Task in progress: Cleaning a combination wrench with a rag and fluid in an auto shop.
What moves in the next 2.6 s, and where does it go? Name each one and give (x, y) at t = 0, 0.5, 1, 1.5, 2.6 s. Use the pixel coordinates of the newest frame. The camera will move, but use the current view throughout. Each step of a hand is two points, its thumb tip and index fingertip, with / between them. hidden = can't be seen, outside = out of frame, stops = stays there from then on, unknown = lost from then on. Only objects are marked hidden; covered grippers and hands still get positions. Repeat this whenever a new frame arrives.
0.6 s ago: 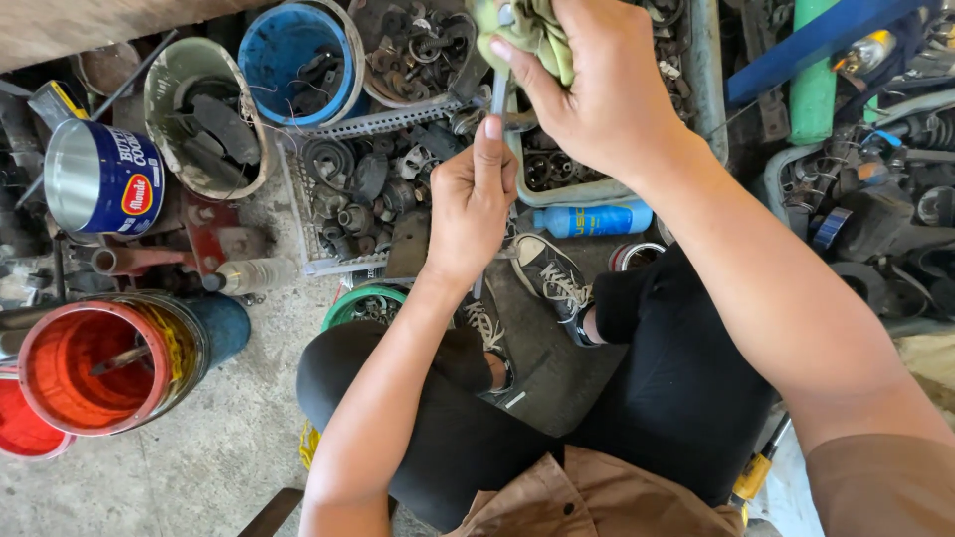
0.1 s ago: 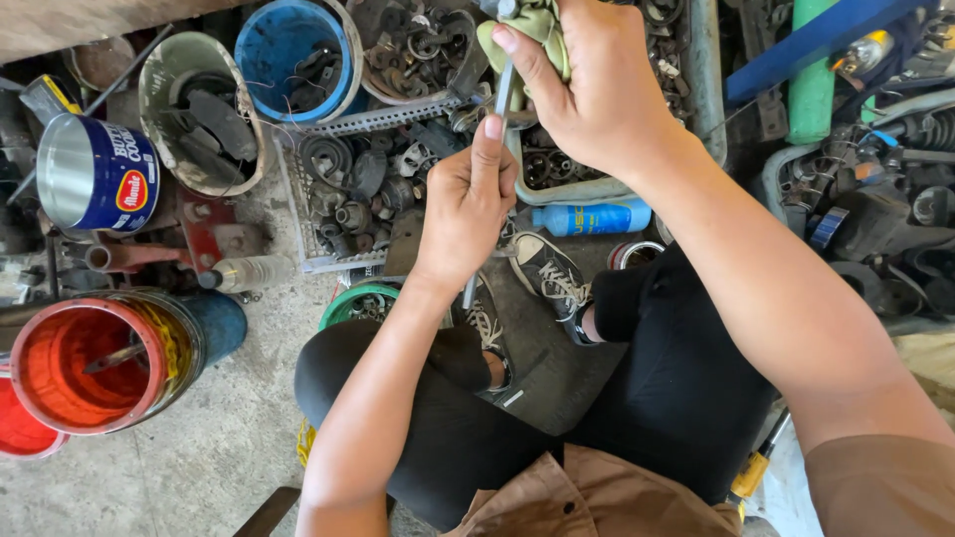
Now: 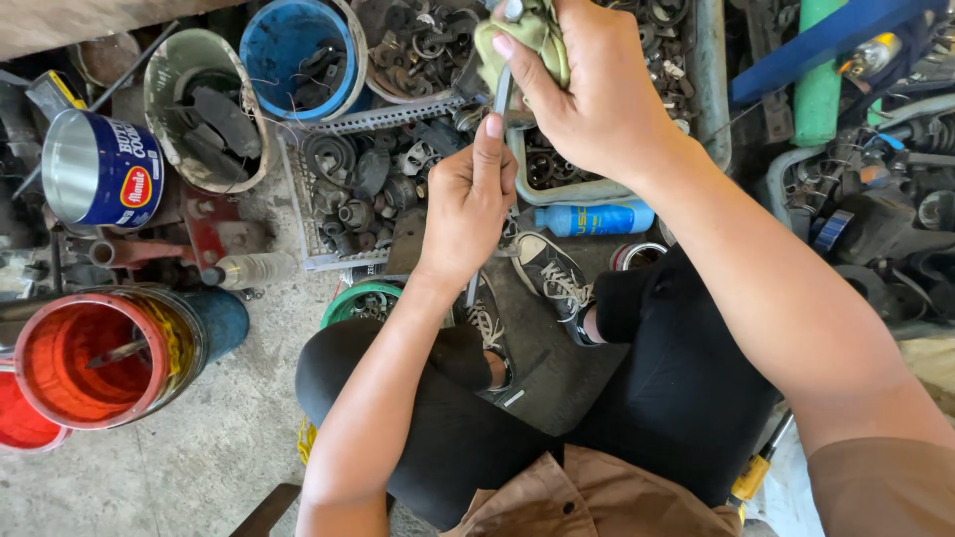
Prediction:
silver metal wrench: (500, 109) (506, 121) (525, 156) (515, 150) (526, 164)
light green rag: (530, 45) (520, 30) (528, 65) (506, 64) (477, 95)
left hand: (493, 125)/(504, 192) (490, 126)/(508, 196) (507, 142)/(513, 218) (493, 141)/(500, 217) (436, 100)/(422, 75)
right hand: (504, 42)/(514, 15) (515, 43)/(524, 6) (537, 21)/(529, 10) (533, 4)/(506, 22) (457, 118)/(461, 98)

